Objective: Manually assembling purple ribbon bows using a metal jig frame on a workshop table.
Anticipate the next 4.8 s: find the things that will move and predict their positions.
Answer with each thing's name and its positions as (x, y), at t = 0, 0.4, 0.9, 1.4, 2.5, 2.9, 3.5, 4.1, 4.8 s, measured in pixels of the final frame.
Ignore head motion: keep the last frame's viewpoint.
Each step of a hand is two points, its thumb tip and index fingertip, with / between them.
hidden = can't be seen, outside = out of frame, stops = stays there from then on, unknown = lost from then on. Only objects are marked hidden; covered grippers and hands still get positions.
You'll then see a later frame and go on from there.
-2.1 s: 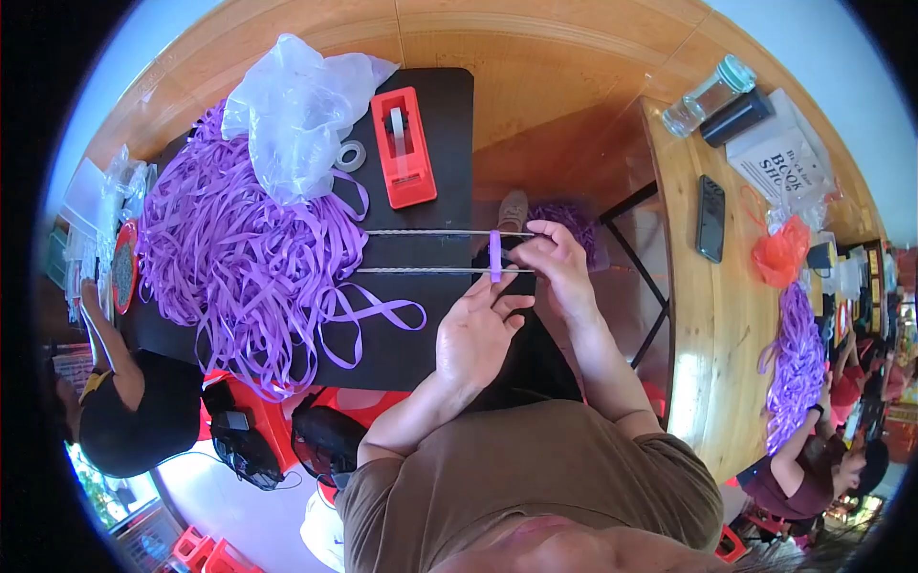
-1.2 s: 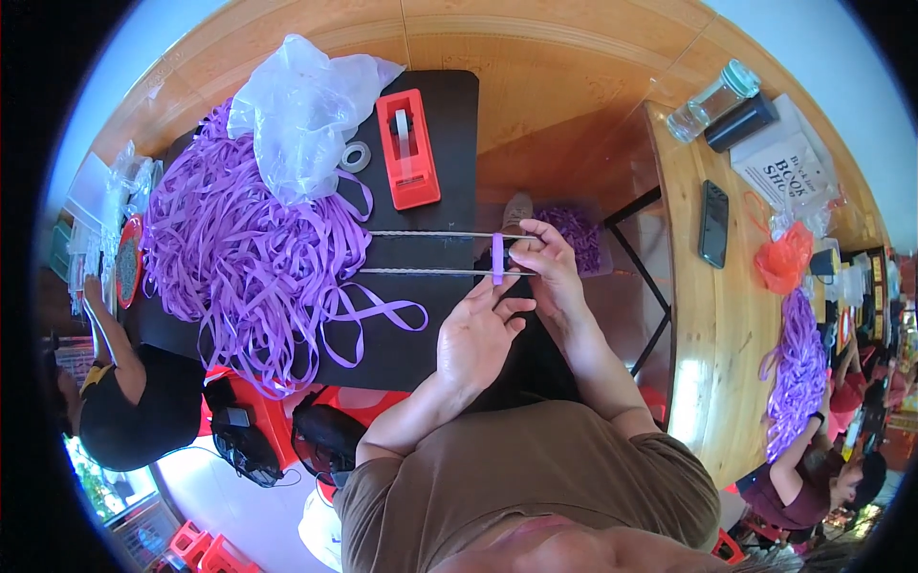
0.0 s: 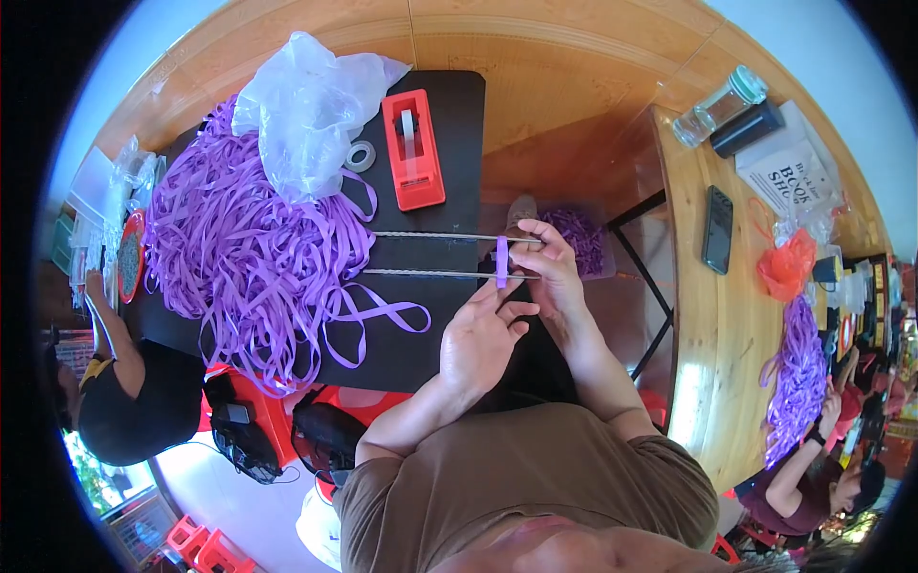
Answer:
right hand: (519, 254)/(521, 226) (516, 254)/(525, 229) (507, 251)/(519, 229) (513, 247)/(518, 225) (503, 256)/(513, 229) (495, 255)/(513, 225) (501, 255)/(519, 220) (525, 249)/(516, 223) (498, 258)/(491, 229)

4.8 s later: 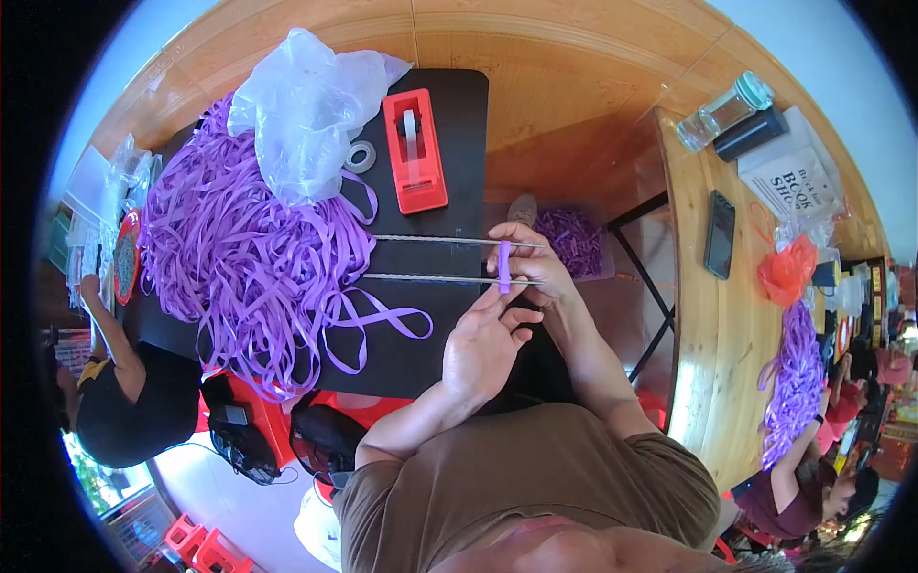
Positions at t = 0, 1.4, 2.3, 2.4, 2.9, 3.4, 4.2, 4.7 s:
purple ribbon: (505, 266) (506, 267) (505, 267) (505, 266) (503, 266) (506, 263) (505, 267) (525, 267)
right hand: (500, 262)/(493, 233) (504, 258)/(518, 214) (530, 227)/(492, 228) (534, 225)/(491, 227) (546, 227)/(501, 225) (504, 256)/(515, 218) (505, 251)/(509, 239) (525, 251)/(527, 239)

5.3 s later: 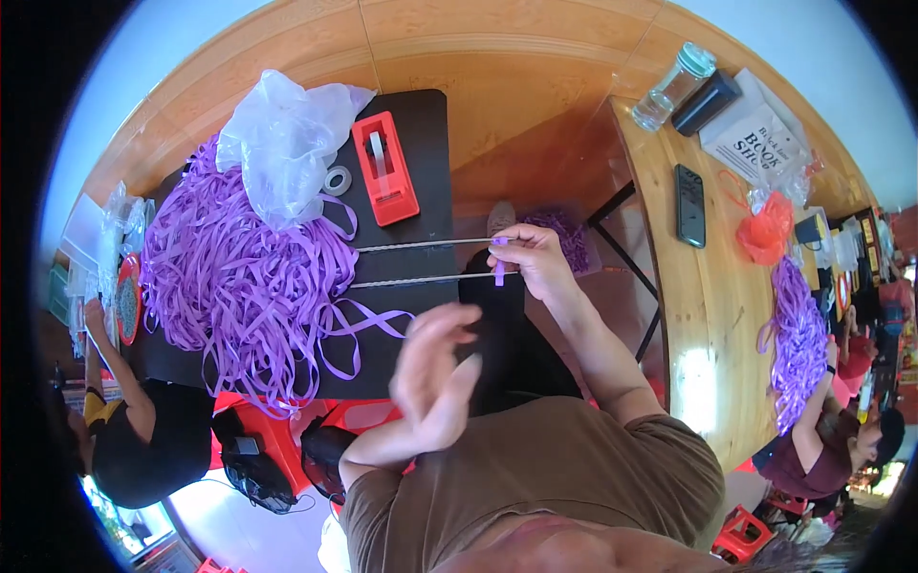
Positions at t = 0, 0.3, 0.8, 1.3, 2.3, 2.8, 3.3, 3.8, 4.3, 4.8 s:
purple ribbon: (499, 264) (541, 254) (556, 280) (539, 331) (519, 322) (521, 318) (522, 314) (534, 318) stops
left hand: (466, 375)/(452, 329) outside (462, 366)/(471, 344) (519, 342)/(535, 316) (504, 337)/(504, 321) (490, 320)/(496, 302) (490, 314)/(500, 299) (504, 325)/(511, 311) (507, 326)/(512, 307) (513, 333)/(517, 316)
right hand: (493, 249)/(493, 242) (537, 238)/(535, 233) (551, 278)/(546, 259) (531, 334)/(521, 281) (545, 328)/(533, 317) (552, 329)/(547, 308) (549, 327)/(546, 304) (527, 332)/(524, 301) (524, 327)/(524, 315) (530, 329)/(528, 318)

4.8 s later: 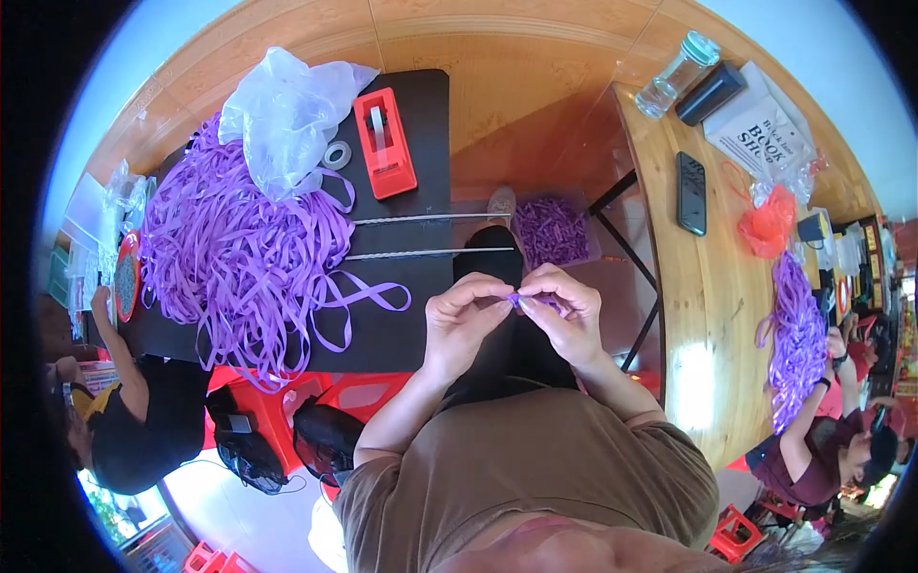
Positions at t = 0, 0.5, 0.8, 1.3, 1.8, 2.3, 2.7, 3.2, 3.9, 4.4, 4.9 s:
left hand: (506, 309)/(511, 292) (506, 310)/(511, 292) (507, 310)/(512, 290) (510, 309)/(513, 287) (505, 301)/(505, 280) (507, 302)/(506, 286) (509, 301)/(506, 288) (506, 298)/(503, 284) (522, 299)/(524, 286) (473, 312)/(475, 298) (405, 309)/(402, 305)
right hand: (523, 306)/(522, 294) (523, 303)/(524, 296) (524, 305)/(524, 297) (524, 302)/(525, 296) (520, 304)/(525, 296) (524, 301)/(529, 292) (525, 302)/(531, 293) (525, 301)/(533, 284) (533, 310)/(535, 299) (580, 227)/(586, 221) (488, 314)/(480, 303)

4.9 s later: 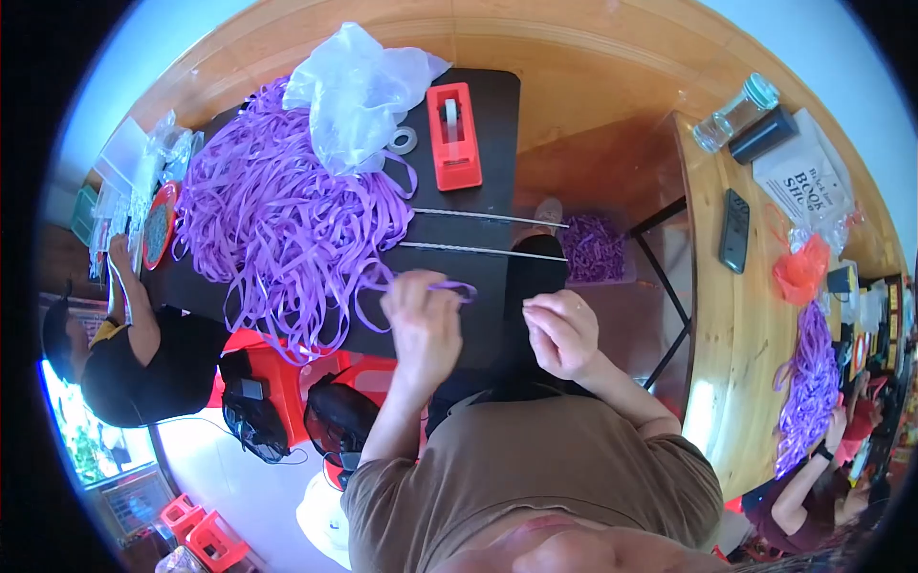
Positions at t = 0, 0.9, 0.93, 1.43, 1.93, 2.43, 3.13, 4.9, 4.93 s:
purple ribbon: (430, 286) (568, 329) (570, 330) (572, 327) (573, 334) (586, 327) (558, 263) (521, 318) (522, 319)
left hand: (453, 304)/(451, 300) (550, 334)/(582, 304) (558, 340)/(587, 313) (573, 329)/(585, 317) (552, 319)/(557, 298) (578, 340)/(586, 339) (555, 278)/(560, 273) (503, 368)/(520, 376) (503, 368)/(520, 375)
right hand: (536, 321)/(532, 309) (628, 331)/(625, 325) (636, 326)/(632, 320) (617, 317)/(610, 303) (602, 326)/(597, 315) (603, 303)/(603, 283) (560, 210)/(555, 196) (516, 381)/(509, 390) (516, 381)/(508, 390)

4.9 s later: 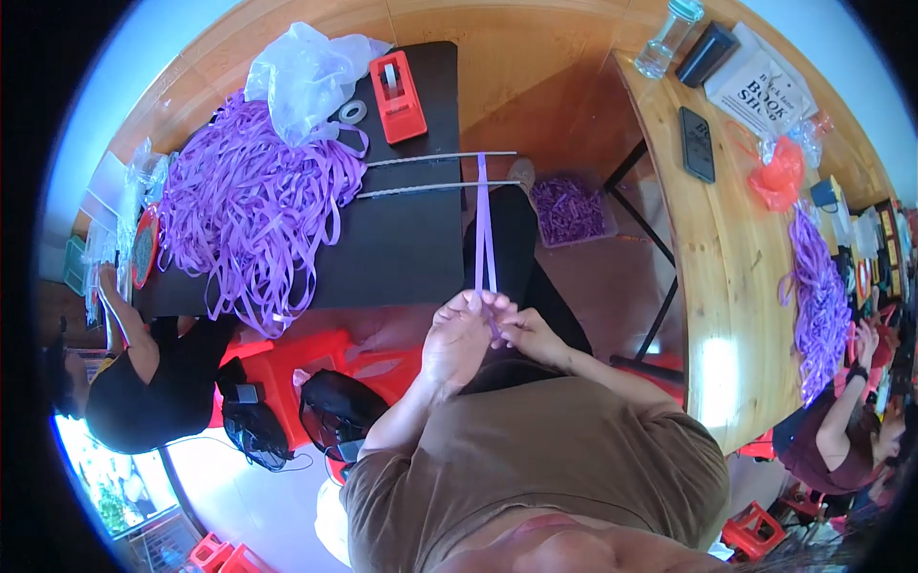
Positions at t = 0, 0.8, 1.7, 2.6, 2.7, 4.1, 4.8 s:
purple ribbon: (485, 248) (485, 257) (478, 258) (482, 256) (481, 255) (514, 231) (558, 263)
left hand: (471, 298)/(491, 303) (482, 318)/(484, 312) (468, 347)/(475, 347) (485, 350)/(484, 339) (484, 348)/(482, 339) (513, 239)/(508, 240) (533, 233)/(538, 239)
right hand: (498, 328)/(492, 339) (489, 346)/(484, 356) (481, 289)/(484, 295) (484, 345)/(483, 351) (484, 345)/(483, 352) (553, 311)/(553, 308) (577, 319)/(578, 313)

